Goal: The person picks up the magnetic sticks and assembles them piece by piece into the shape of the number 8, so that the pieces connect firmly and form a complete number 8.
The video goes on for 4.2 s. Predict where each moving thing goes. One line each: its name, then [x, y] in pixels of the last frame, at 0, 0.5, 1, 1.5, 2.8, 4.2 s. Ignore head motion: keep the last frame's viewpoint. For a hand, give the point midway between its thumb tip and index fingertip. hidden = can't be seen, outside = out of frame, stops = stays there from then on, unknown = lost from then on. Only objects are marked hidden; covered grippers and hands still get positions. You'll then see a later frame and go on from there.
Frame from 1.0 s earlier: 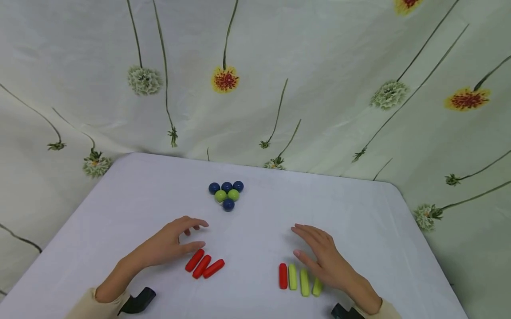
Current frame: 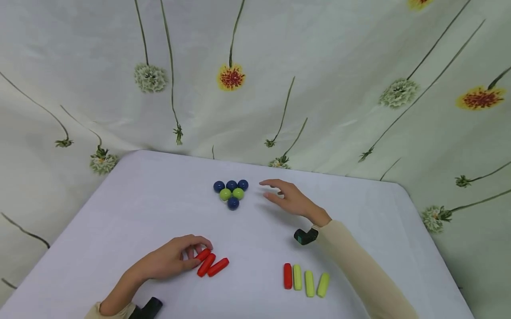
red magnetic stick: [202, 255] [207, 243] [207, 243] [207, 243] [247, 219] [273, 224]
blue magnetic ball: [243, 185] [243, 185] [242, 185] [245, 183] [289, 219] [292, 224]
left hand: [198, 255] [203, 243] [202, 243] [202, 243] [241, 223] [265, 222]
right hand: [253, 190] [239, 180] [233, 182] [235, 182] [274, 219] [279, 223]

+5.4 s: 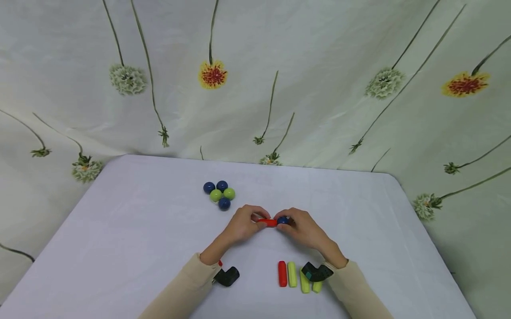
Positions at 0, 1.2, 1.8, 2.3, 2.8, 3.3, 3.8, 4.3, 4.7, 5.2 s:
blue magnetic ball: [209, 188] [209, 188] [209, 188] [209, 187] [207, 187] [193, 186] [209, 189] [234, 211] [242, 217] [250, 221]
left hand: [258, 221] [204, 188] [198, 184] [199, 186] [198, 185] [184, 183] [200, 188] [225, 211] [235, 217] [242, 219]

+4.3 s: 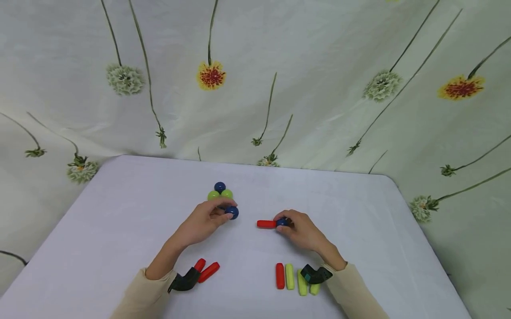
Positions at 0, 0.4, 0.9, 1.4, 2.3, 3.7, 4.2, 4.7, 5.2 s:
red magnetic stick: [208, 272] [208, 272] [208, 272] [208, 272] [208, 272] [208, 273] [212, 272] [219, 264] [226, 256]
blue magnetic ball: [232, 213] [240, 219] [248, 222] stops
left hand: [223, 213] [233, 218] [240, 221] [243, 222] [230, 227] [205, 272] [207, 277] [213, 267] [220, 258]

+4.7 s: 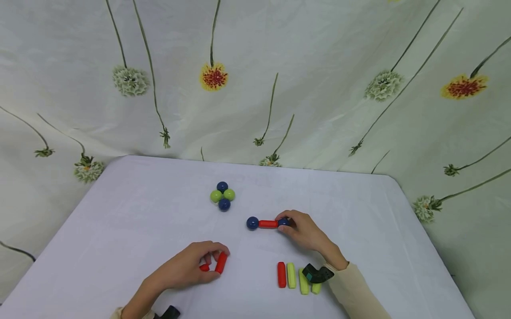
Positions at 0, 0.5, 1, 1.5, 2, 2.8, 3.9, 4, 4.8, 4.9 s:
red magnetic stick: [221, 262] [228, 254] [244, 247] [248, 244] [250, 241] stops
left hand: [215, 265] [222, 257] [237, 249] [242, 246] [244, 244] [243, 242] [210, 191] [209, 187] [213, 183] [214, 183]

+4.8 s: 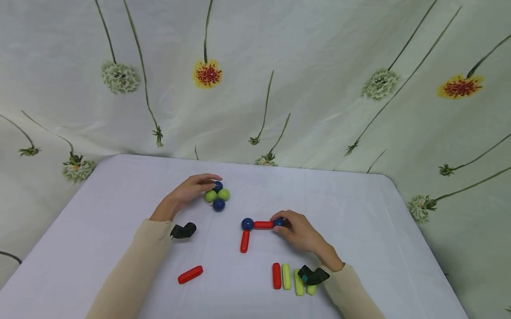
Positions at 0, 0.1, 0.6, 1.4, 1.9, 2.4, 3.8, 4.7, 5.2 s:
blue magnetic ball: [218, 186] [218, 186] [217, 186] [213, 184] [228, 238] [238, 255] [243, 256] stops
left hand: [208, 182] [208, 183] [208, 183] [205, 179] [223, 239] [234, 254] [242, 253] stops
right hand: [263, 225] [263, 225] [262, 225] [263, 224] [263, 225] [263, 225] [262, 224] [267, 245] [271, 274]

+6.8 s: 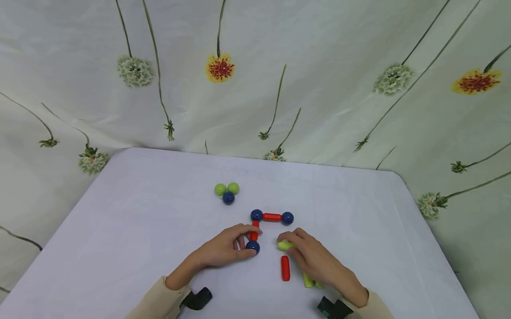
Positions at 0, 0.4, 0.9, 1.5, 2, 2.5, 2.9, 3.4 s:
yellow-green magnetic stick: [287, 245] [281, 247] [270, 247] [270, 250] stops
right hand: [272, 247] [265, 248] [255, 247] [253, 250] [257, 245] [253, 205] [237, 194] [224, 186]

